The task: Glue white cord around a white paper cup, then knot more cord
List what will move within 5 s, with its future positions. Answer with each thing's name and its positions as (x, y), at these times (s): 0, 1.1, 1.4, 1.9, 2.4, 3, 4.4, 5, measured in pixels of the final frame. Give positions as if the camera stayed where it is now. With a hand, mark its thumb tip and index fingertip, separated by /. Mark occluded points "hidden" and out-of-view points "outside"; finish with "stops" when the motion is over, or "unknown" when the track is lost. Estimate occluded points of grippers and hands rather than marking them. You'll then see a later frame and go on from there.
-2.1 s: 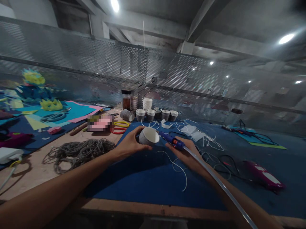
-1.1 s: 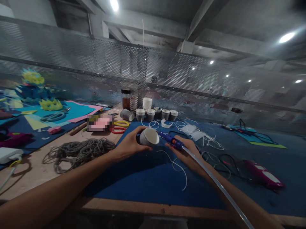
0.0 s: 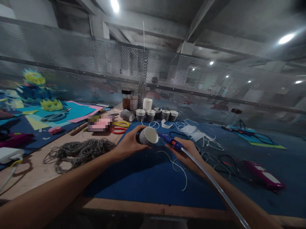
white paper cup: (149, 137) (149, 137) (148, 137) (148, 137) (147, 134) (148, 135) (153, 146) (151, 146)
blue hot glue gun with long glue stick: (171, 141) (171, 141) (171, 141) (170, 141) (170, 142) (177, 136) (172, 142) (172, 141)
left hand: (152, 148)/(149, 129) (152, 148)/(149, 129) (152, 147)/(149, 129) (151, 147)/(149, 129) (150, 144)/(147, 126) (151, 146)/(150, 127) (149, 146)/(158, 143) (147, 142)/(157, 143)
right hand: (168, 147)/(176, 150) (169, 147)/(177, 150) (169, 147)/(176, 151) (169, 148)/(176, 151) (168, 148)/(175, 152) (170, 142)/(172, 143) (171, 147)/(177, 148) (174, 146)/(179, 148)

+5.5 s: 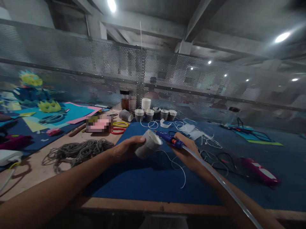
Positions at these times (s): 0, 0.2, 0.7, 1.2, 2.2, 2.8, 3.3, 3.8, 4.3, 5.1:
white paper cup: (149, 144) (148, 144) (148, 145) (148, 141) (143, 144) stops
blue hot glue gun with long glue stick: (171, 139) (170, 140) (169, 141) (177, 134) (180, 129) (176, 128) (176, 130) stops
left hand: (145, 139)/(154, 142) (145, 139)/(153, 142) (144, 138)/(153, 140) (144, 136)/(151, 138) (141, 153)/(140, 136) (170, 151)/(170, 142) (179, 142)/(179, 137) (175, 141)/(174, 138) stops
right hand: (172, 145)/(176, 146) (171, 145)/(174, 145) (170, 145)/(175, 146) (170, 138)/(172, 139) (171, 136)/(170, 135) (167, 134)/(164, 131) (170, 136)/(168, 128) (204, 149)/(201, 139) (210, 149)/(200, 144) (201, 142)/(201, 142)

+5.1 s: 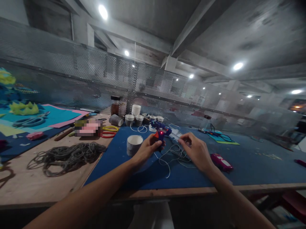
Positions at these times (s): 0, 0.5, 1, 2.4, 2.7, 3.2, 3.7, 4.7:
left hand: (162, 141)/(162, 139) (162, 141)/(162, 139) (162, 143)/(162, 137) (162, 141)/(161, 137) (160, 140)/(159, 136) (159, 139)/(157, 135) (159, 139)/(158, 135) (161, 140)/(160, 134)
right hand: (181, 140)/(181, 140) (180, 139)/(180, 140) (179, 138)/(179, 138) (177, 137)/(177, 138) (175, 135)/(175, 136) (172, 132)/(173, 134) (172, 132)/(173, 135) (175, 134)/(174, 139)

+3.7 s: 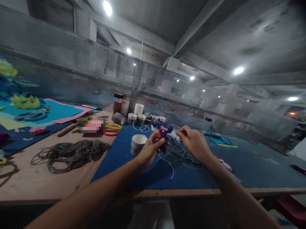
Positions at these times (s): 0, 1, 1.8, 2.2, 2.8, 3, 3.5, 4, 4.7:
left hand: (166, 139)/(164, 135) (168, 140)/(166, 134) (170, 141)/(169, 133) (168, 142)/(167, 136) (167, 140)/(165, 136) (167, 140)/(165, 135) (166, 140)/(165, 134) (166, 149)/(162, 134) (143, 150)/(135, 136)
right hand: (178, 133)/(179, 135) (182, 135)/(180, 140) (182, 138)/(182, 139) (182, 138)/(182, 139) (179, 136)/(180, 135) (176, 148)/(177, 146) (164, 142)/(165, 134) (162, 136)/(162, 135) (158, 132)/(156, 133)

